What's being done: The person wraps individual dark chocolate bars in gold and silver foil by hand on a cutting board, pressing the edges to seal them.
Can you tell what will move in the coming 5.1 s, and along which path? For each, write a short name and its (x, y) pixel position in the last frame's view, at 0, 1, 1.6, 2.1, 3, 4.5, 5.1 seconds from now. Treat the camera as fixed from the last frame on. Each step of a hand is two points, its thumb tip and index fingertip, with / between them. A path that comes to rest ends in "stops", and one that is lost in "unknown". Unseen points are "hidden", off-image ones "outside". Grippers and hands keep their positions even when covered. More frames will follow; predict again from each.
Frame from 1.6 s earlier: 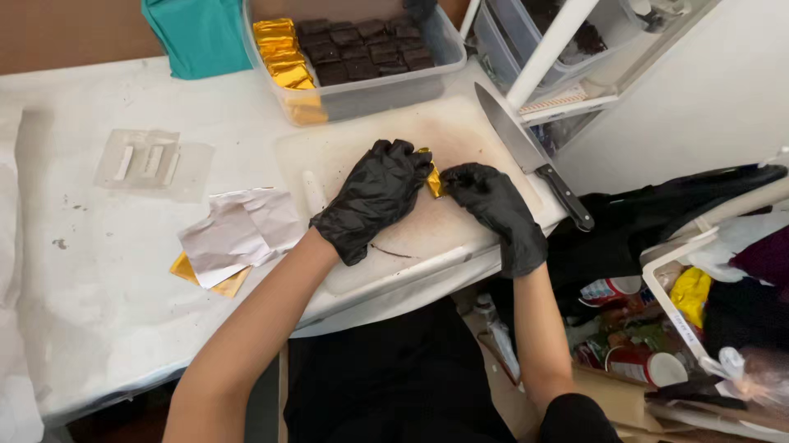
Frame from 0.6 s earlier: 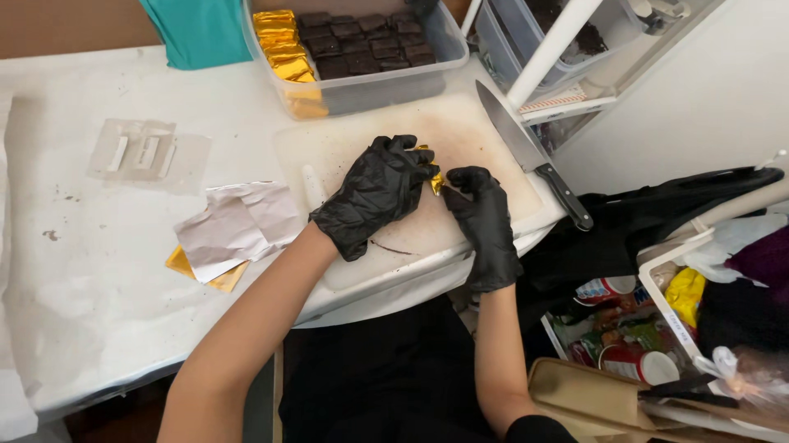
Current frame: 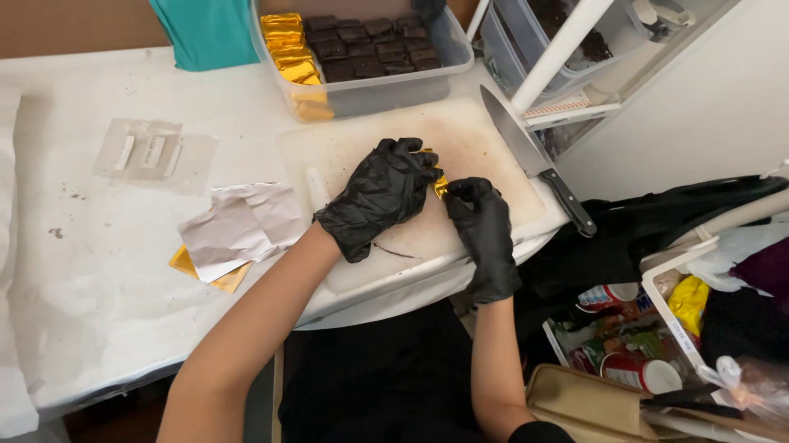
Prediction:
left hand: (441, 184)/(438, 156) (444, 187)/(439, 159) (447, 185)/(440, 157) (446, 186)/(438, 158) (447, 186)/(437, 158) (426, 171)/(440, 156) (454, 188)/(443, 157)
right hand: (440, 192)/(453, 183) (427, 182)/(445, 182) (455, 203)/(463, 199) (447, 187)/(454, 180) (453, 196)/(458, 186) (457, 162)/(466, 152) (459, 163)/(467, 156)

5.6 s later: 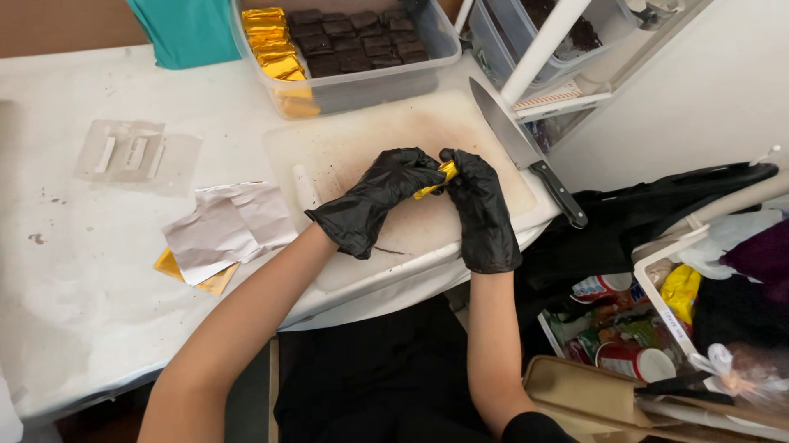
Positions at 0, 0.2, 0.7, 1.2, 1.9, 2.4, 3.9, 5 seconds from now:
gold foil-wrapped chocolate bar: (440, 176) (440, 175) (437, 178) (434, 165) (437, 163) (434, 158) (429, 179) (432, 187)
left hand: (436, 173)/(433, 174) (438, 174)/(433, 173) (410, 154)/(422, 160) (426, 159)/(430, 161) (432, 164)/(431, 168) (421, 154)/(422, 151) (430, 175)/(425, 150) (431, 190)/(432, 157)
right hand: (462, 154)/(468, 149) (463, 153)/(468, 150) (470, 145)/(473, 143) (456, 154)/(458, 145) (441, 156)/(447, 138) (455, 150)/(456, 144) (423, 157)/(422, 144) (455, 206)/(449, 184)

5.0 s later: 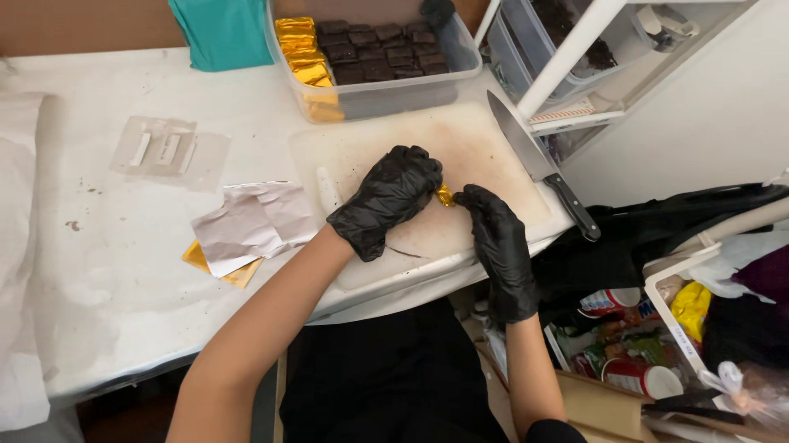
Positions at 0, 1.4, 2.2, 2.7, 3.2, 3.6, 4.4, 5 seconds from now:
left hand: (443, 197)/(446, 165) (444, 203)/(444, 181) (443, 196)/(443, 188) (442, 200)/(446, 187) (439, 194)/(446, 187) (440, 193)/(449, 182) stops
right hand: (468, 213)/(464, 190) (458, 210)/(468, 187) (445, 198)/(457, 184) (453, 195)/(456, 184) (452, 196)/(461, 185) (448, 205)/(449, 184) (459, 201)/(455, 190) (468, 202)/(467, 189)

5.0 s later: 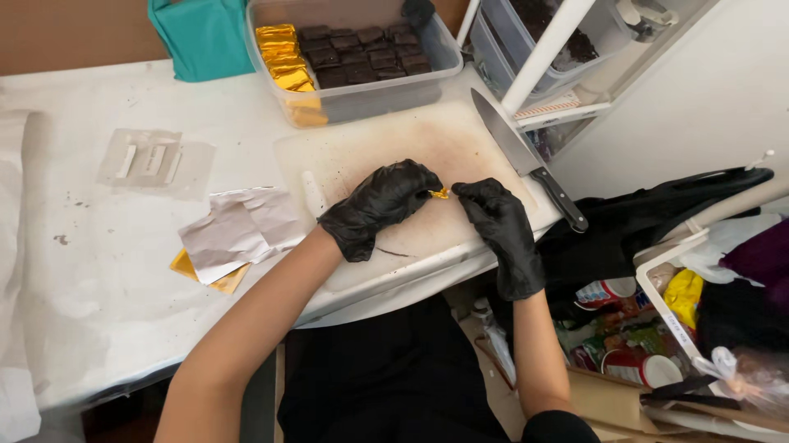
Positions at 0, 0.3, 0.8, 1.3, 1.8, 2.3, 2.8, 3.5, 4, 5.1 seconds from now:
gold foil-wrapped chocolate bar: (439, 193) (438, 162) (434, 158) (421, 174) (423, 165) (416, 169) (418, 168) (414, 169) (429, 159) (420, 152)
left hand: (439, 196)/(441, 179) (436, 163)/(433, 142) (448, 160)/(438, 143) (430, 163)/(423, 145) (422, 165)/(413, 150) (419, 153)/(409, 143) (423, 146)/(422, 128) (418, 166)/(419, 141) (426, 154)/(419, 115) (433, 159)/(427, 130)
right hand: (456, 200)/(455, 187) (447, 178)/(453, 165) (438, 155)/(445, 151) (434, 158)/(438, 153) (429, 158)/(433, 149) (420, 161)/(428, 149) (427, 159)/(436, 146) (427, 166)/(428, 145) (442, 159)/(449, 151) (427, 167)/(438, 153)

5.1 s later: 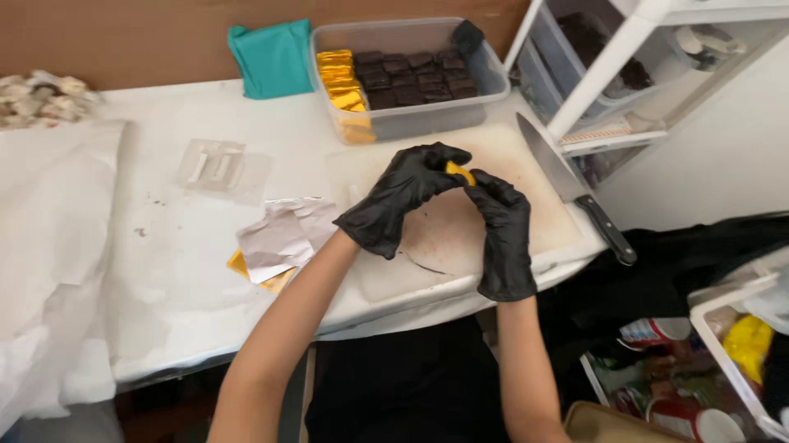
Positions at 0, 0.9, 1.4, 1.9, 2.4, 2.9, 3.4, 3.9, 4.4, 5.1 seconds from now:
gold foil-wrapped chocolate bar: (460, 172) (353, 83) hidden hidden hidden hidden hidden hidden hidden hidden
single gold and silver foil sheet: hidden hidden hidden hidden (281, 260) (285, 239) (287, 246) (425, 190) (498, 210) (483, 214)
pile of foil sheets: (284, 240) (284, 240) (284, 240) (277, 248) (258, 240) (283, 243) stops
left hand: (473, 181)/(468, 152) (308, 133)/(322, 126) (307, 133)/(309, 127) (298, 288)/(270, 237) (273, 282)/(256, 247) (276, 257)/(277, 240) (268, 246)/(269, 232) (254, 294)/(267, 249) (487, 244)/(498, 220) (484, 242)/(472, 214)
right hand: (466, 188)/(478, 174) (366, 57)/(361, 59) (360, 66)/(362, 56) (318, 266)/(297, 219) (313, 260)/(295, 247) (316, 237)/(318, 221) (324, 228)/(331, 214) (466, 199)/(473, 192) (506, 241)/(517, 234) (504, 244)/(509, 234)

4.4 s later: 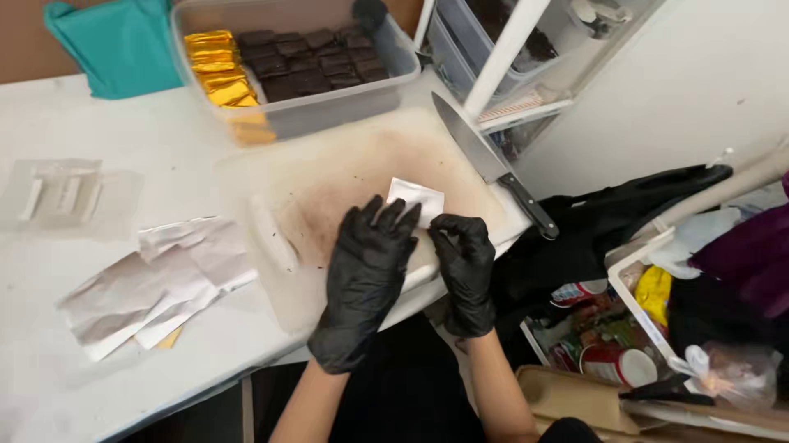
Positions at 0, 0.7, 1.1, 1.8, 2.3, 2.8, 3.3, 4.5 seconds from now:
single gold and silver foil sheet: (415, 202) (401, 208) (403, 209) (401, 209) (400, 207) (396, 207) (398, 200) (398, 200)
left hand: (410, 238)/(419, 211) (407, 236)/(392, 206) (382, 241)/(384, 210) (397, 253)/(389, 215) (398, 250)/(389, 209) (395, 240)/(387, 201) (387, 230)/(374, 193) (402, 236)/(398, 196)
right hand: (430, 231)/(440, 223) (429, 232)/(433, 222) (434, 228)/(435, 217) (433, 229)/(432, 217) (439, 218)/(433, 203) (402, 228)/(422, 190) (412, 244)/(432, 207) (410, 266)/(420, 223)

